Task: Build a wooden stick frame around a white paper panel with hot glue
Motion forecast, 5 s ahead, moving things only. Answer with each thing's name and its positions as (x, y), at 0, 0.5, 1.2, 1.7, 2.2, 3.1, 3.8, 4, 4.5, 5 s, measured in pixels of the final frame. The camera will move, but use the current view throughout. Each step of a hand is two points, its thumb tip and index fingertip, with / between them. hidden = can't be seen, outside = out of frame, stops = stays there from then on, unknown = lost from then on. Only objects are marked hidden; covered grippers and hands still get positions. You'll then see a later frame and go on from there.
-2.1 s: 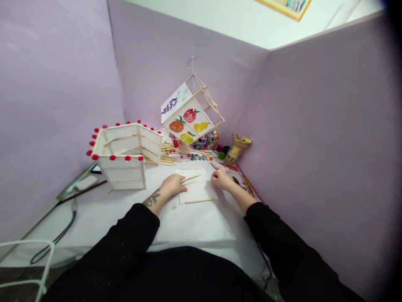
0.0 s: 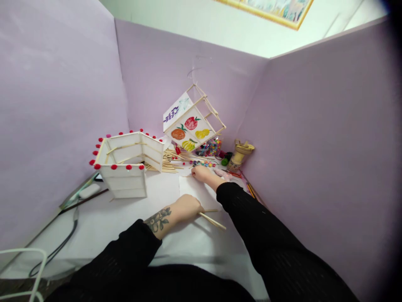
thin wooden stick: (212, 221) (206, 192) (198, 194) (187, 196) stops
thin wooden stick: (212, 222) (206, 194) (176, 176) hidden hidden (168, 181) stops
left hand: (200, 214)/(200, 216) (200, 196)/(200, 199) (174, 180)/(174, 183) (181, 192)/(183, 191) (181, 194)/(182, 193) (190, 205)/(182, 193) stops
right hand: (195, 175)/(193, 176) (201, 165)/(198, 164) (197, 182)/(198, 184) (184, 190)/(187, 194) (184, 191)/(187, 195) (183, 189)/(187, 195) (194, 213)/(190, 208) (194, 213)/(191, 210) (197, 211)/(192, 211) (199, 197)/(195, 198)

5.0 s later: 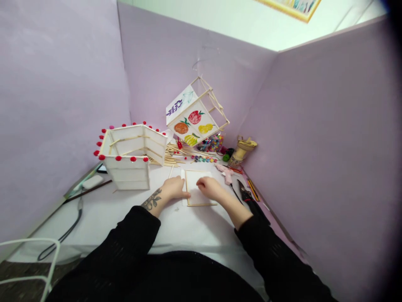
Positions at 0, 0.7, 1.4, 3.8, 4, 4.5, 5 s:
pink hot glue gun: (225, 173) (225, 173) (225, 173) (229, 172) (230, 169) (203, 172) (195, 175)
thin wooden stick: (187, 188) (187, 189) (186, 189) hidden (172, 193) stops
left hand: (190, 196)/(184, 185) (190, 188)/(189, 180) (189, 189)/(189, 184) (178, 206)/(187, 181) (185, 198)/(188, 179) (186, 189)/(186, 176) (185, 187)/(184, 176)
right hand: (200, 191)/(196, 191) (193, 176)/(189, 172) (193, 176)/(189, 174) (227, 172)/(227, 172) (228, 176)/(227, 174) (200, 176)/(198, 176) (192, 176)/(193, 181)

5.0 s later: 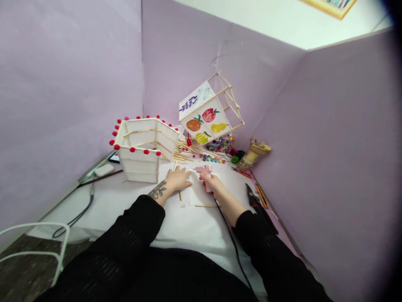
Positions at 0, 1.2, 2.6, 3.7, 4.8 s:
pink hot glue gun: (205, 174) (204, 174) (204, 174) (205, 177) (207, 184)
right hand: (200, 174)/(201, 179) (199, 173)/(200, 179) (199, 174)/(200, 180) (201, 178)/(202, 185) (204, 187)/(204, 190)

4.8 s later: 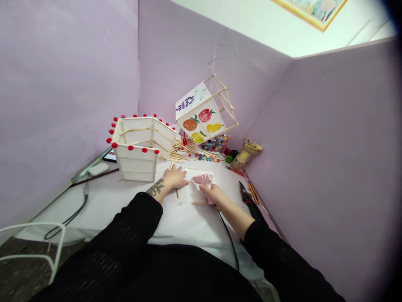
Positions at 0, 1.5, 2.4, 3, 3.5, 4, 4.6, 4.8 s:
pink hot glue gun: (203, 182) (205, 197) (208, 204) (231, 180) (224, 171) stops
thin wooden stick: (176, 186) (176, 186) (176, 186) (176, 186) (175, 185) (173, 187) (173, 181) (180, 169)
left hand: (188, 183)/(187, 173) (188, 183)/(187, 173) (189, 183)/(187, 173) (185, 177)/(186, 170) (178, 175)/(175, 167) (173, 172)/(173, 167) (176, 171)/(173, 166) (182, 169)/(178, 163)
right hand: (200, 185)/(200, 188) (202, 203)/(205, 209) (206, 211)/(208, 217) (236, 178)/(227, 184) (227, 166)/(225, 168) (185, 189)/(184, 188) (172, 189)/(173, 187) (180, 182)/(180, 183)

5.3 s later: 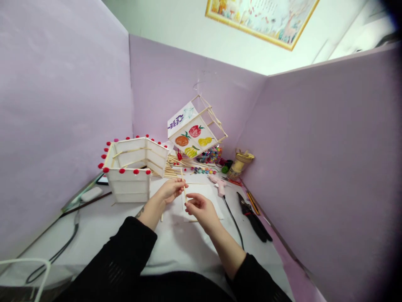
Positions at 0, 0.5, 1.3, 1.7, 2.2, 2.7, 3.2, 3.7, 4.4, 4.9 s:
thin wooden stick: (184, 188) (190, 195) (188, 197) (189, 198) (189, 198) (188, 201) stops
left hand: (186, 183)/(185, 183) (183, 189)/(183, 189) (185, 200)/(184, 197) (185, 199)/(184, 196) (185, 200)/(184, 197) (185, 199)/(183, 195) (185, 194)/(185, 195) (193, 209)/(189, 208) (193, 213)/(188, 210) (184, 193)/(183, 192)
right hand: (187, 204)/(185, 197) (193, 207)/(188, 204) (193, 209)/(189, 207) (192, 209)/(189, 207) (192, 210)/(189, 207) (192, 215)/(194, 215) (194, 218)/(194, 217) (199, 220)/(196, 220) (200, 219)/(196, 222) (202, 213)/(193, 211)

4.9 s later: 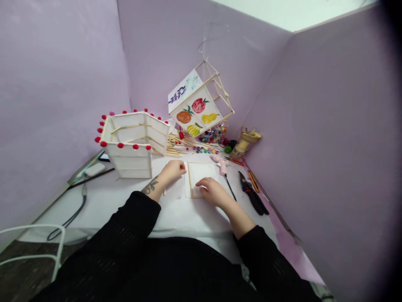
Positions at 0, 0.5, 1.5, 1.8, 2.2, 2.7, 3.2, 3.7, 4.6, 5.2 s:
left hand: (185, 171)/(184, 170) (187, 182)/(186, 175) (187, 184)/(185, 175) (187, 184)/(185, 175) (186, 175)/(184, 173) (185, 173)/(185, 169) (190, 173)/(191, 167) (190, 173)/(192, 166) (185, 168)/(187, 168) (193, 183)/(189, 182)
right hand: (203, 190)/(194, 187) (197, 189)/(187, 176) (190, 192)/(186, 179) (189, 192)/(186, 179) (201, 182)/(193, 176) (194, 170)/(191, 164) (192, 171)/(190, 162) (191, 171)/(190, 162) (202, 172)/(196, 160) (200, 172)/(195, 163)

